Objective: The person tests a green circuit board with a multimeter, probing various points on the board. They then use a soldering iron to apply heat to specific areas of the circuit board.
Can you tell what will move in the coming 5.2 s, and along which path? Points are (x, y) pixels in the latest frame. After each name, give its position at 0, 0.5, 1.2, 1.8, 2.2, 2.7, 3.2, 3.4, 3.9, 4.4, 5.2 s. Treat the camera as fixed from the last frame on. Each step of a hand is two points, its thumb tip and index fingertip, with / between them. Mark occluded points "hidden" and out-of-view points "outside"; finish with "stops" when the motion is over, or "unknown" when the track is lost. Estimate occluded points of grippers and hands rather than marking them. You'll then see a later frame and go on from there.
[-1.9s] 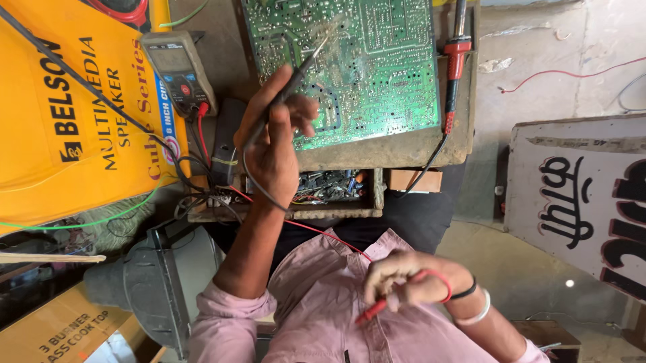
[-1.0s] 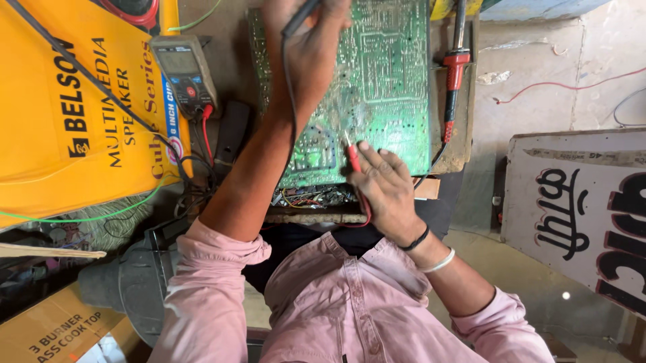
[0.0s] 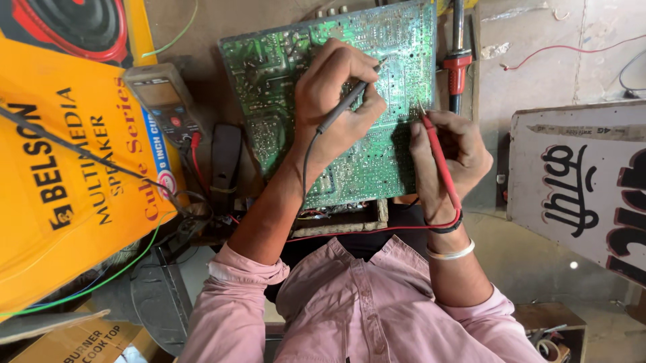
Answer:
black multimeter probe: (348, 99) (348, 106) (347, 104) (346, 108) (346, 110) (344, 120) (274, 322) (272, 333) (281, 323) (292, 312) (291, 310)
red multimeter probe: (437, 151) (444, 158) (442, 159) (440, 160) (435, 162) (446, 206) (401, 326) (404, 327) (406, 321) (413, 309) (410, 300)
left hand: (372, 84)/(367, 77) (372, 91)/(365, 83) (373, 89)/(366, 81) (373, 92)/(366, 87) (371, 88)/(362, 88) (362, 108)/(350, 107) (290, 315)/(281, 296) (274, 337)/(271, 312) (279, 331)/(278, 308) (292, 321)/(287, 300) (291, 318)/(288, 298)
right hand: (418, 126)/(434, 118) (420, 120)/(430, 124) (418, 122)/(428, 127) (417, 121)/(425, 124) (413, 121)/(420, 125) (424, 169)/(431, 166) (374, 298)/(368, 283) (381, 297)/(374, 287) (387, 290)/(380, 283) (395, 278)/(391, 273) (391, 273)/(385, 266)

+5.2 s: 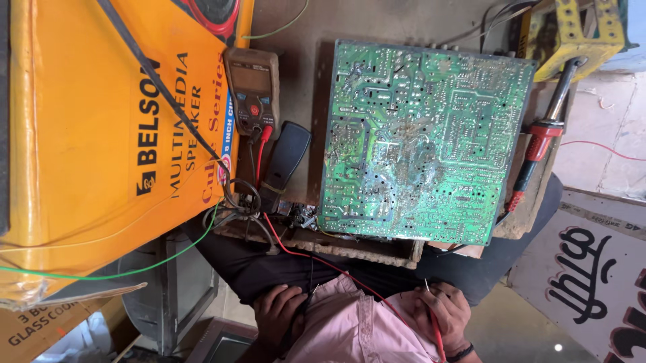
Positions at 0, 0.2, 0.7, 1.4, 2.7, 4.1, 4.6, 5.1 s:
red multimeter probe: (435, 323) (435, 324) (437, 325) (438, 323) (448, 327) (435, 324) stops

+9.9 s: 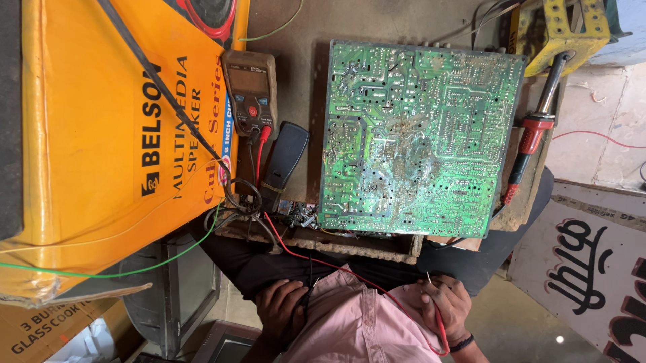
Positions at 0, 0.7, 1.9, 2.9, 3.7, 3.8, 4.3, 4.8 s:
red multimeter probe: (439, 317) (439, 316) (438, 316) (439, 316) (440, 316) (440, 317) (447, 318) (467, 199)
right hand: (422, 285)/(420, 278) (423, 286)/(420, 278) (423, 286)/(420, 278) (424, 286)/(421, 278) (424, 286)/(421, 278) (424, 286)/(421, 278) (431, 289)/(426, 272) (447, 174)/(472, 172)

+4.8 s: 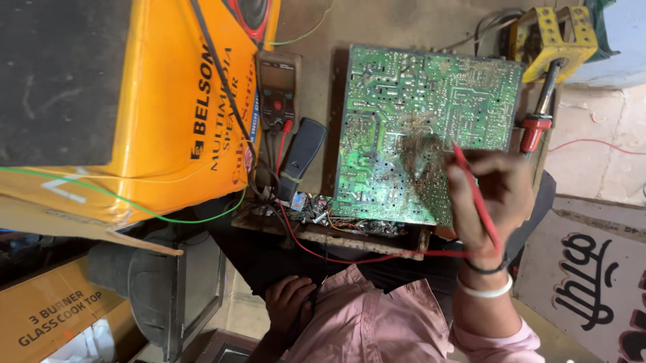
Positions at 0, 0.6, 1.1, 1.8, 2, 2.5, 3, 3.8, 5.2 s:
green circuit board: (424, 136) (424, 136) (434, 134) (442, 132) stops
black multimeter probe: (312, 295) (290, 265) (352, 156) (359, 153) stops
red multimeter probe: (474, 192) (435, 173) (422, 159) (419, 151) (418, 150) (415, 141) (408, 140) (437, 137) (432, 126)
left hand: (310, 300)/(313, 284) (289, 279)/(290, 248) (368, 162)/(358, 130) (377, 168)/(371, 129) (376, 167)/(371, 127) (376, 168)/(371, 133) stops
right hand: (457, 167)/(479, 168) (420, 169)/(439, 161) (429, 173)/(430, 155) (424, 170)/(423, 155) (424, 171)/(422, 157) (420, 168)/(421, 152) (416, 167)/(414, 148) (438, 163)/(440, 146) (431, 157)/(436, 136)

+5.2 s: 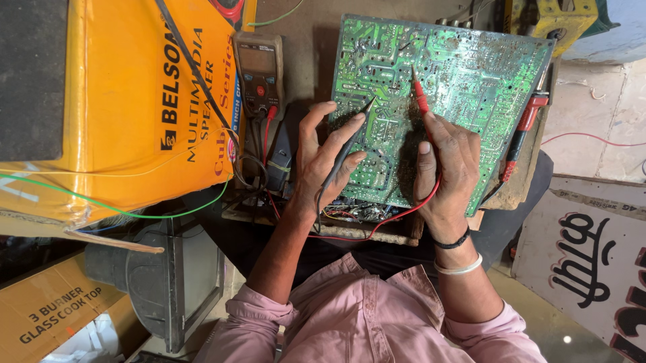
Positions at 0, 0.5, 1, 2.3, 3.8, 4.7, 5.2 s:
red multimeter probe: (424, 106) (424, 103) (425, 102) (440, 108) (441, 110) (446, 110) (447, 111)
right hand: (424, 140)/(428, 117) (423, 140)/(429, 115) (425, 139)/(430, 114) (440, 142)/(444, 118) (443, 144)/(445, 124) (452, 145)/(455, 123) (454, 144)/(454, 122)

